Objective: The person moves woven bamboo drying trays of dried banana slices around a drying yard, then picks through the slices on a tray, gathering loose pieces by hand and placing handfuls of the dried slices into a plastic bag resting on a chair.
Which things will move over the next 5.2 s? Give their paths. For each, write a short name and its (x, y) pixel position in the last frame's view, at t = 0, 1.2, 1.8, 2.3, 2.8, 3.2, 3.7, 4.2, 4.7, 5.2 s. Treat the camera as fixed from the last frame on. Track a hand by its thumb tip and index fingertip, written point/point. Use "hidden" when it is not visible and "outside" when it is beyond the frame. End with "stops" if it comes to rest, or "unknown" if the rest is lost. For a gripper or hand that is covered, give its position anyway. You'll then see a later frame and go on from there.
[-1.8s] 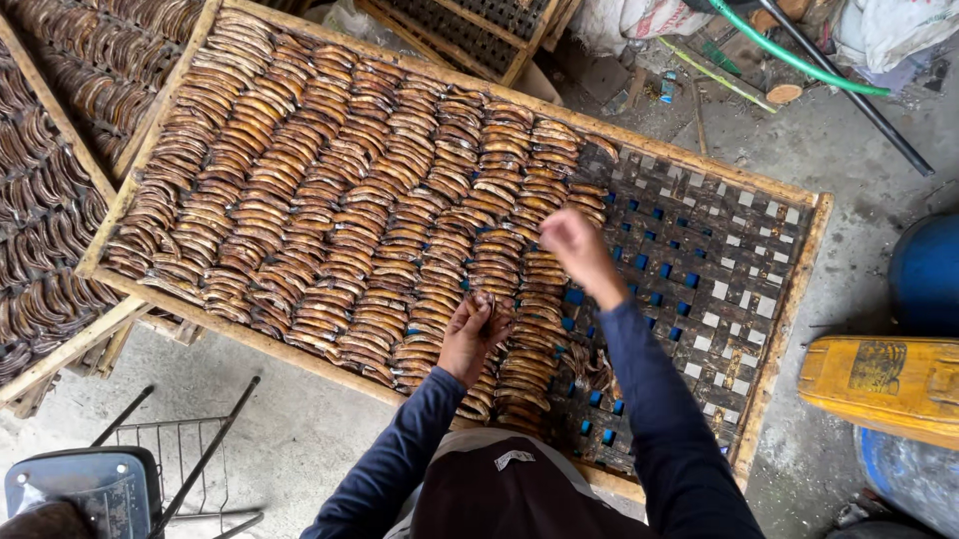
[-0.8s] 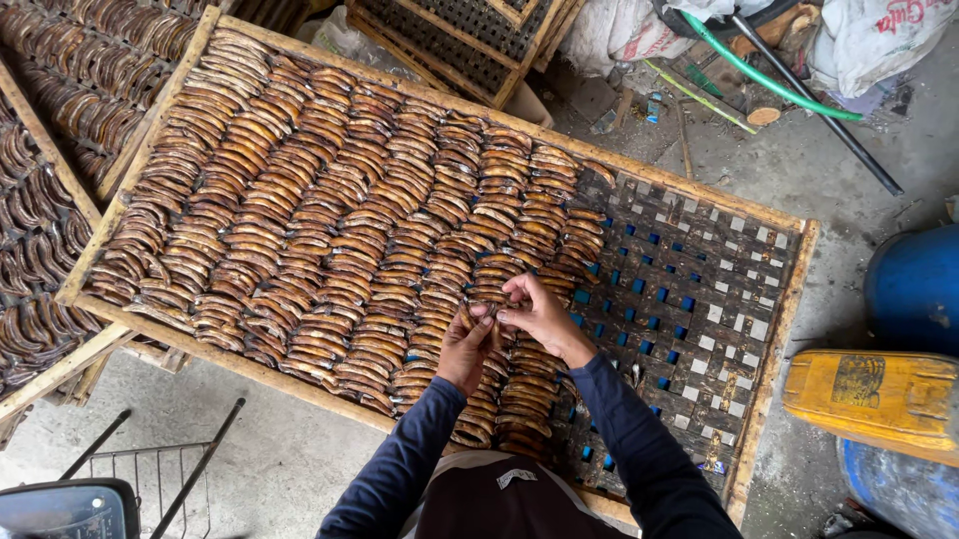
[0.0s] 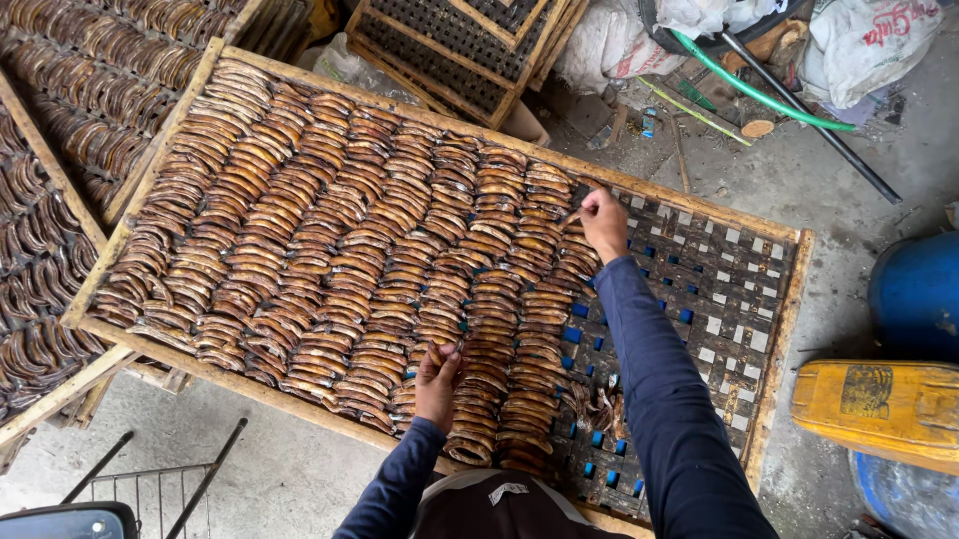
small bunch of dried banana slices: (444, 353) (459, 355) (486, 320) (465, 331) (464, 333) hidden hidden hidden hidden hidden
dried banana slice: hidden hidden (503, 306) (574, 211) (586, 214) (583, 215) (583, 215) hidden hidden hidden
dried banana slice: hidden hidden hidden hidden hidden (492, 306) (504, 305) (586, 200) stops
left hand: (453, 355)/(453, 349) (462, 353)/(465, 345) (474, 313)/(484, 302) (461, 329)/(469, 326) (460, 333)/(472, 328) (478, 314)/(488, 314) (490, 323)/(498, 320) (449, 367)/(455, 362) (453, 365)/(460, 359) (443, 374)/(449, 370)
right hand: (577, 202)/(583, 194) (587, 218)/(577, 205) (512, 302)/(513, 293) (581, 210)/(584, 204) (598, 208)/(592, 205) (503, 314)/(502, 294) (505, 294)/(500, 288) (585, 195)/(588, 188) (597, 204)/(590, 191) (589, 216)/(572, 193)

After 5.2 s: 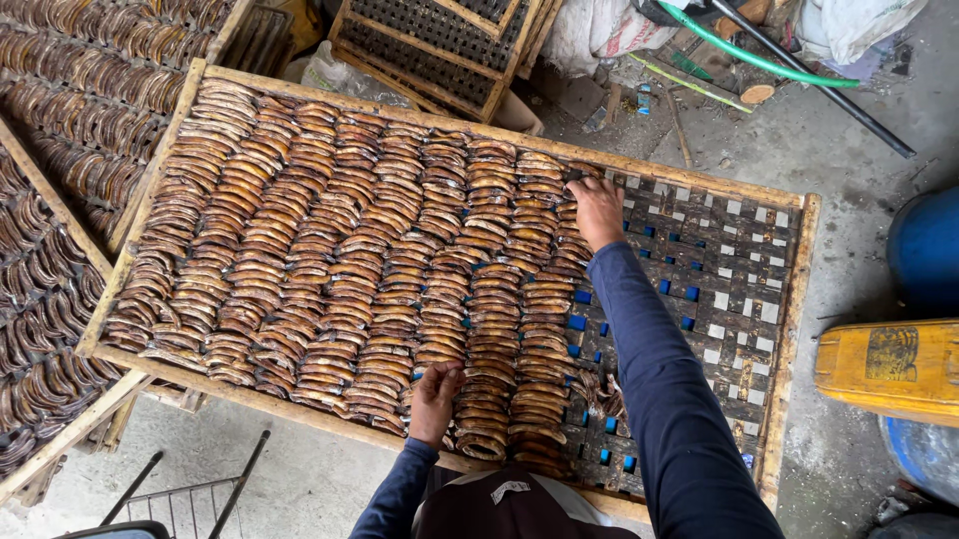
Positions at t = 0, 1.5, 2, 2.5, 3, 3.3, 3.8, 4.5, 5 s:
handful of dried banana slices: (595, 392) (621, 389) (587, 386) (548, 369) (496, 352) (479, 359) (484, 346) (464, 310) (436, 358)
dried banana slice: hidden hidden hidden (568, 349) (596, 237) (579, 169) (587, 178) (581, 178) hidden
dried banana slice: hidden hidden hidden hidden hidden hidden hidden (536, 229) (580, 177)
left hand: (454, 372)/(460, 367) (522, 384)/(527, 377) (575, 351)/(599, 361) (546, 346)/(560, 344) (503, 341)/(504, 336) (486, 351)/(485, 345) (490, 343)/(489, 334) (475, 305)/(473, 297) (442, 354)/(439, 348)
right hand: (587, 199)/(568, 178) (626, 396)/(642, 378) (583, 407)/(589, 381) (583, 345)/(583, 331) (602, 234)/(605, 226) (582, 168)/(584, 162) (604, 183)/(595, 174) (553, 224)/(554, 220) (578, 182)/(587, 177)

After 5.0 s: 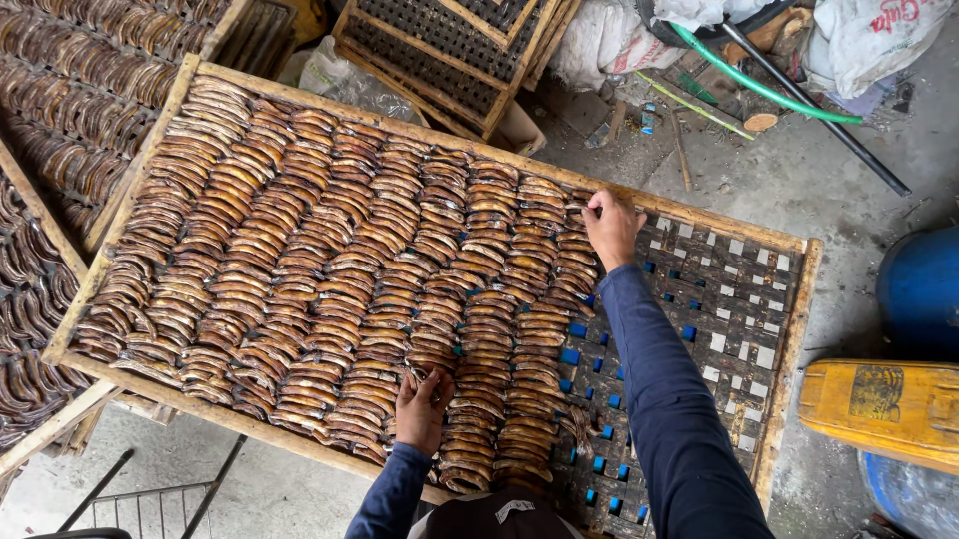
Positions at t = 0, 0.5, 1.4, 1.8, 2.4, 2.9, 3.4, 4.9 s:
handful of dried banana slices: (426, 380) (426, 382) (435, 379) (482, 392) (438, 410) (421, 436) (457, 419) (499, 447)
dried banana slice: hidden hidden hidden (492, 387) (627, 200) (623, 206) (574, 417) (547, 485)
left hand: (432, 376)/(429, 369) (432, 377)/(430, 370) (441, 374)/(443, 367) (486, 386)/(489, 382) (444, 409)/(447, 402) (427, 434)/(429, 423) (471, 429)/(471, 415) (512, 458)/(510, 445)
right hand: (582, 207)/(592, 203) (593, 211)/(587, 200) (594, 257)/(593, 254) (495, 396)/(495, 377) (618, 203)/(627, 199) (628, 201)/(625, 194) (579, 403)/(578, 389) (564, 480)/(564, 472)

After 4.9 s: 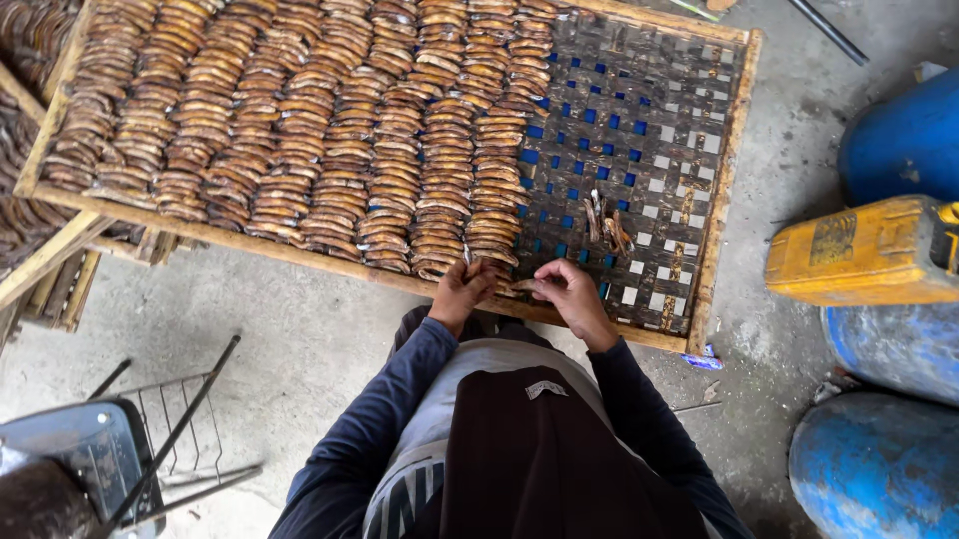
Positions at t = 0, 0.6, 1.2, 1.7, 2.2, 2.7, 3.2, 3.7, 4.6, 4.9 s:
handful of dried banana slices: (477, 268) (487, 284) (498, 274) (507, 267) (519, 273) (506, 261) hidden hidden hidden hidden
dried banana slice: (521, 284) (527, 302) (534, 305) stops
left hand: (489, 276)/(487, 267) (500, 292)/(496, 285) (514, 281)/(506, 272) (506, 260)/(514, 259) (515, 268)/(522, 266) (515, 262)/(510, 258) (526, 285)/(523, 276) (527, 283)/(526, 270) (520, 274)/(521, 267) (512, 267)/(513, 260)
right hand: (537, 283)/(536, 277) (539, 298)/(542, 293) (540, 290)/(540, 284) (547, 292)/(542, 285) (554, 285)/(547, 284) (542, 276)/(543, 271) (547, 287)/(549, 282) (550, 275)/(548, 264) (582, 231)/(591, 219) (581, 233)/(581, 226)

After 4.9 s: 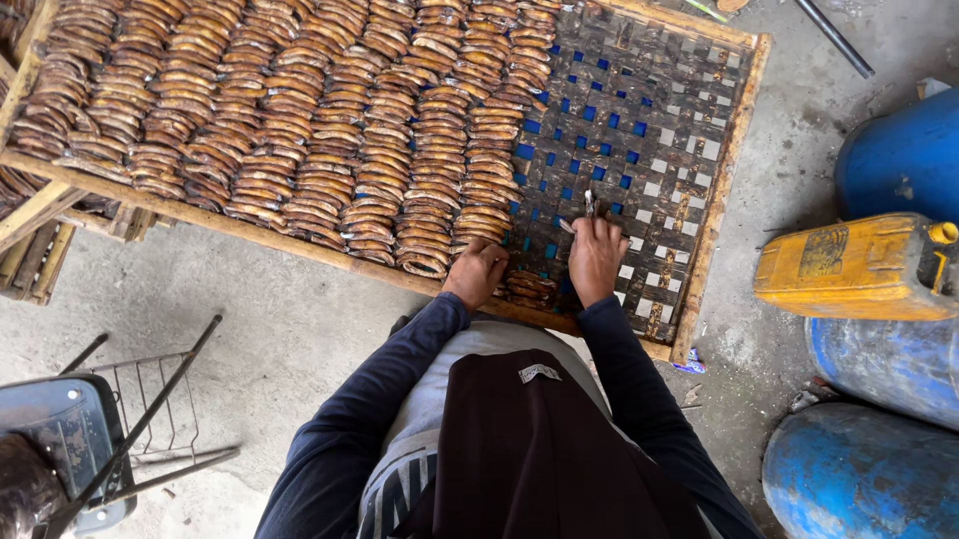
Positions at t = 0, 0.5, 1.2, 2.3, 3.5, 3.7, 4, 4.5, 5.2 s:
dried banana slice: (589, 210) (521, 262) (525, 252) (529, 272) (529, 272) (529, 272) (529, 272) (529, 272) hidden
dried banana slice: hidden (590, 215) (590, 215) (590, 203) (532, 254) (531, 257) (531, 257) (534, 257) hidden
dried banana slice: hidden (605, 233) (605, 233) (605, 233) (605, 233) (605, 233) (605, 233) (608, 230) (521, 236)
left hand: (503, 263)/(505, 255) (513, 272)/(515, 245) (520, 254)/(520, 245) (516, 264)/(512, 259) (520, 260)/(520, 250) (519, 263)/(518, 255) (513, 267)/(517, 259) (513, 262)/(514, 252) (506, 212)/(523, 230)
right hand: (575, 232)/(575, 225) (532, 262)/(527, 254) (533, 263)/(536, 243) (569, 207)/(590, 197) (543, 259)/(544, 256) (544, 266)/(544, 263) (550, 265)/(549, 264) (607, 237)/(622, 228) (532, 239)/(530, 228)

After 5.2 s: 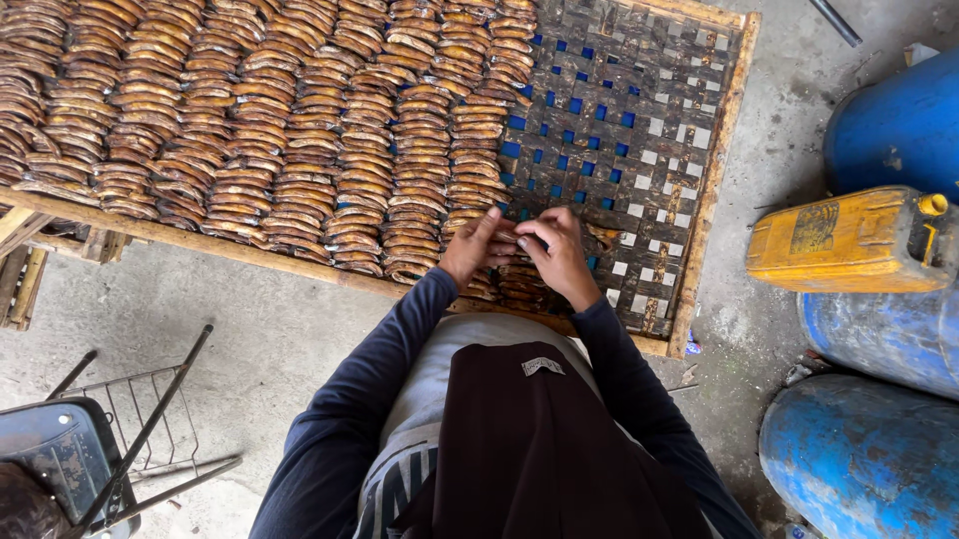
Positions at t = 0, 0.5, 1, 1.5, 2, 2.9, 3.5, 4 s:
dried banana slice: (604, 235) (604, 235) (604, 235) (604, 234) (519, 232) stops
left hand: (495, 211)/(513, 227) (505, 230)/(503, 226) (502, 242)/(499, 237) (513, 241)/(512, 230) (523, 241)/(523, 231) (513, 231)/(519, 218) (509, 237)/(510, 226) (499, 241)/(507, 229)
right hand: (523, 237)/(521, 227) (524, 245)/(523, 235) (532, 242)/(534, 240) (591, 231)/(601, 226) (536, 226)/(539, 226) (535, 230)/(542, 225) (543, 231)/(546, 229) (549, 233)/(548, 232)

